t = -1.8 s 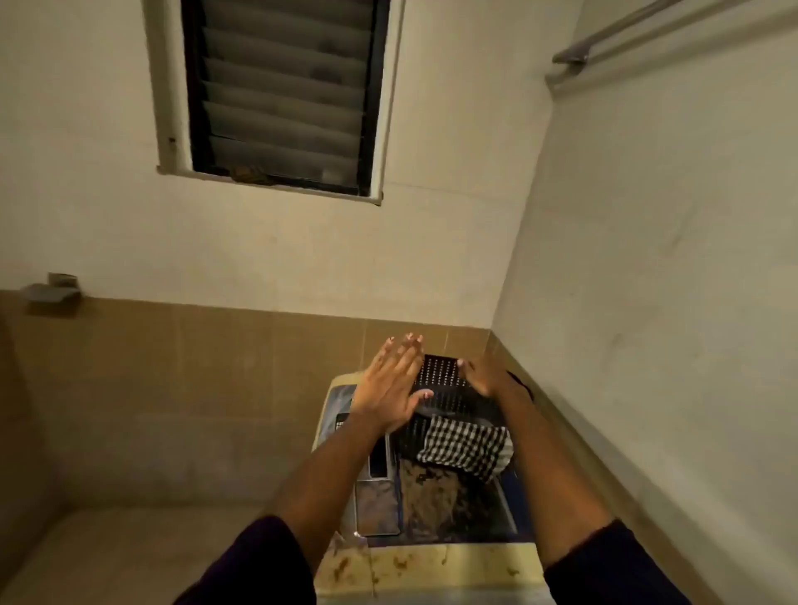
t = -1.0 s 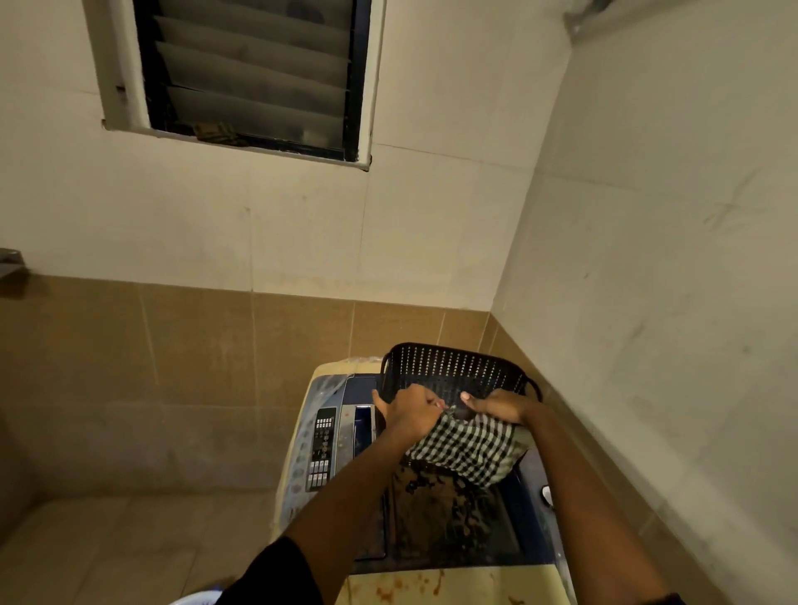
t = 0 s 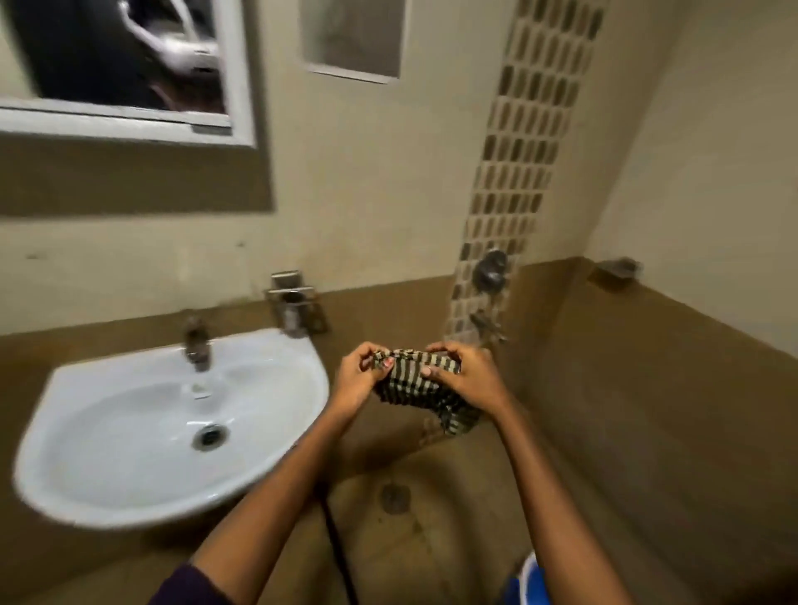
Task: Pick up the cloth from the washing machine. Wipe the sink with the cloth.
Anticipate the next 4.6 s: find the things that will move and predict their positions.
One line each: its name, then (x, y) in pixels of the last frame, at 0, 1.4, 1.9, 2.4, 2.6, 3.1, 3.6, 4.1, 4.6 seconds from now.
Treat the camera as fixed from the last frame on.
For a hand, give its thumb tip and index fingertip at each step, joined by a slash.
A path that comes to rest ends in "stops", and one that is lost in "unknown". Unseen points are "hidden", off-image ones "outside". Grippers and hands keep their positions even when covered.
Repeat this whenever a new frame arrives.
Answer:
black-and-white checkered cloth: (419, 384) (285, 355) (244, 360) (172, 385) (158, 374) (101, 487) (147, 500) (283, 378) (256, 439)
left hand: (389, 369)/(391, 361) (248, 357)/(252, 342) (135, 375)/(144, 362) (60, 393)/(69, 386) (27, 387)/(24, 387) (40, 414)/(40, 405) (91, 430)/(95, 420) (111, 438)/(115, 465) (103, 436)/(106, 473)
right hand: (423, 371)/(425, 355) (288, 335)/(311, 337) (208, 371)/(214, 351) (154, 401)/(152, 375) (115, 369)/(131, 357) (27, 501)/(30, 474) (85, 523)/(93, 501) (291, 399)/(276, 400) (233, 455)/(229, 460)

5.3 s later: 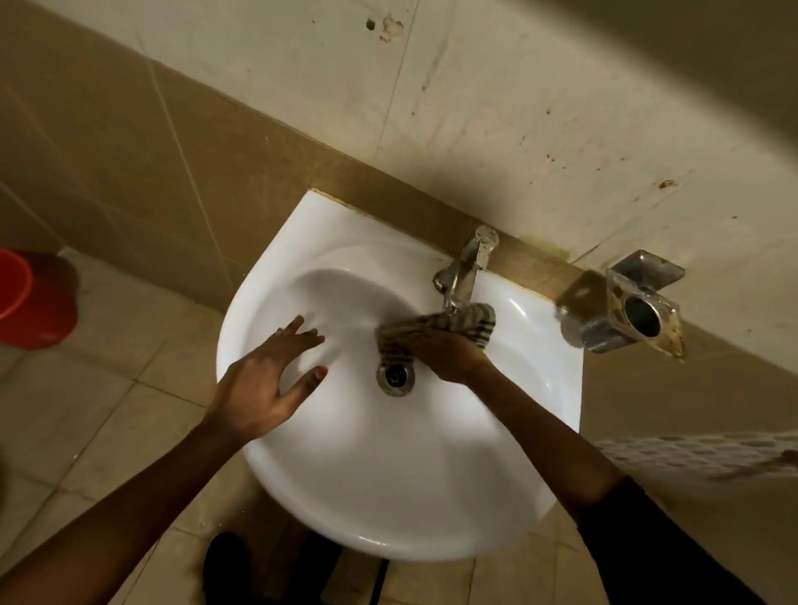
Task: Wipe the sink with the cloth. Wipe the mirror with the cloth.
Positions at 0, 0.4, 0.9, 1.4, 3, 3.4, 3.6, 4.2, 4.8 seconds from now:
black-and-white checkered cloth: (433, 331) (438, 397) (365, 341) (406, 441) (485, 444) (480, 367) (472, 268) hidden hidden
left hand: (323, 368)/(325, 330) (320, 364)/(319, 323) (315, 357)/(304, 303) (314, 359)/(309, 307) unknown
right hand: (423, 370)/(407, 342) (406, 443)/(402, 406) (335, 335)/(358, 305) (389, 455)/(373, 424) (303, 480)/(303, 471) (341, 422)/(331, 415) (494, 228)/(469, 186) unknown

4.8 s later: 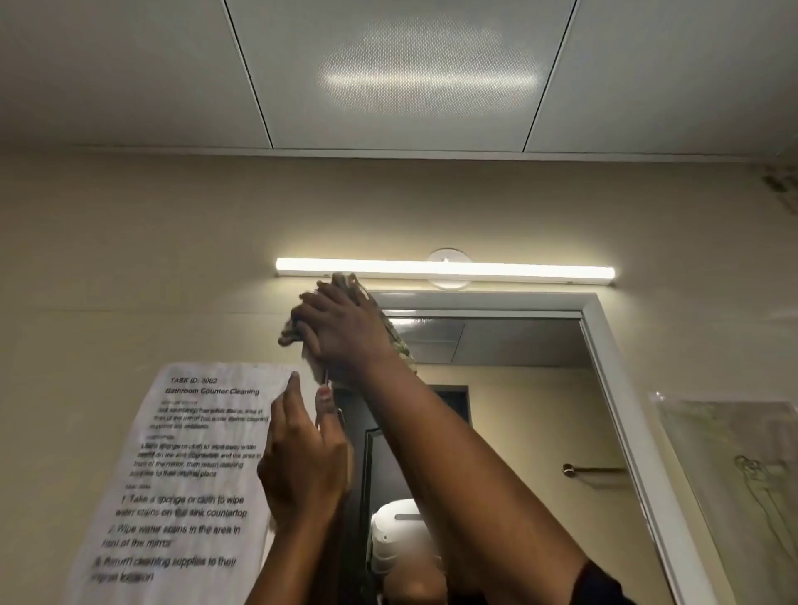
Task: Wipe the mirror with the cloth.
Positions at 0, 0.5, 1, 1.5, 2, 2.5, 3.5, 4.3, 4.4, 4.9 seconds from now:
black-and-white checkered cloth: (349, 324) (569, 336) (360, 305) (562, 326) (631, 508) (365, 313) (425, 490) (525, 502) (573, 384) outside
left hand: (324, 385)/(293, 367) (317, 396)/(294, 376) (319, 395)/(294, 376) (313, 393)/(291, 380) (319, 392)/(293, 381) (308, 392)/(273, 364) (346, 463)/(314, 405) (357, 490)/(324, 422) (365, 497)/(337, 421) (366, 482)/(345, 422)
right hand: (299, 322)/(297, 313) (554, 285)/(558, 299) (319, 304)/(315, 286) (545, 320)/(544, 288) (634, 545)/(637, 487) (323, 313)/(311, 292) (390, 558)/(343, 517) (504, 547)/(470, 492) (555, 397)/(541, 354) outside

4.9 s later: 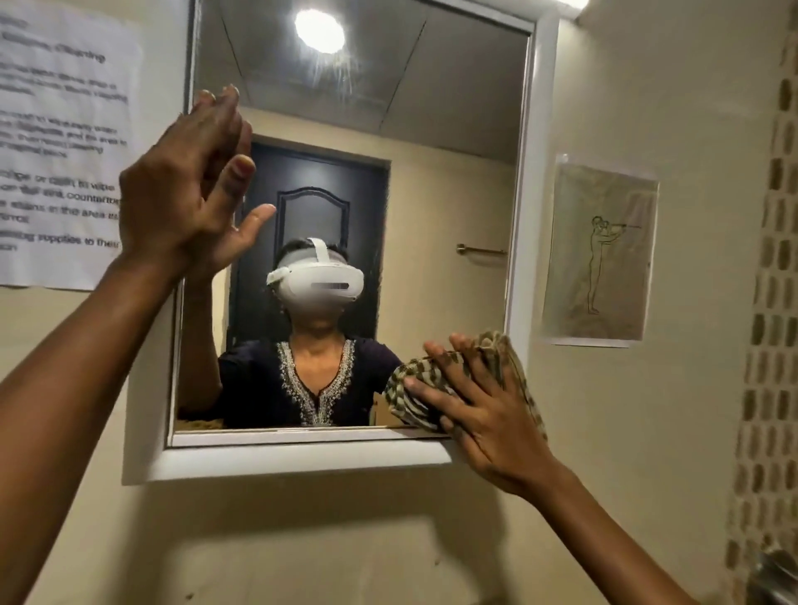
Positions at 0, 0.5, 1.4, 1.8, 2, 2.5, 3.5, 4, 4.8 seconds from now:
black-and-white checkered cloth: (459, 384) (311, 246) (202, 260) (347, 399) (404, 411) (461, 358) (482, 492) (436, 541) outside
left hand: (253, 161)/(223, 88) (250, 158)/(226, 82) (34, 192)/(55, 142) (250, 319)/(237, 238) (272, 326)/(248, 253) (361, 399)/(328, 330) (370, 401)/(344, 337) (250, 495)/(264, 436) outside
right hand: (438, 411)/(409, 373) (288, 285)/(248, 249) (136, 300)/(109, 253) (317, 431)/(296, 391) (359, 402)/(371, 349) (442, 383)/(468, 335) (526, 432)/(513, 423) unknown

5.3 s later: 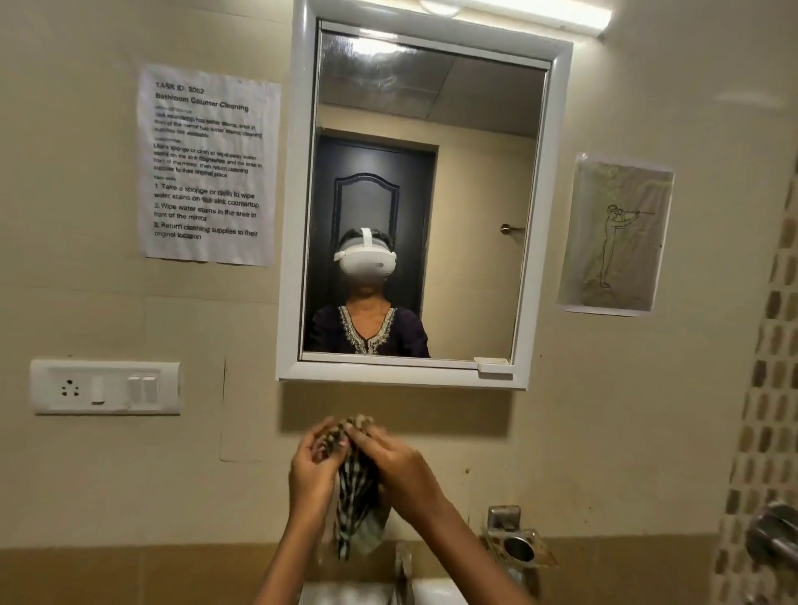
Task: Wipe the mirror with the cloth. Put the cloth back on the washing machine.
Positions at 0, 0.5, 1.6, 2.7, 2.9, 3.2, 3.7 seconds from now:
black-and-white checkered cloth: (355, 489) (299, 396) (558, 566) hidden hidden hidden hidden
left hand: (342, 442)/(338, 423) (283, 486)/(283, 476) (545, 500)/(552, 488) unknown
right hand: (368, 465)/(349, 424) (302, 371)/(284, 341) (586, 548)/(592, 531) unknown

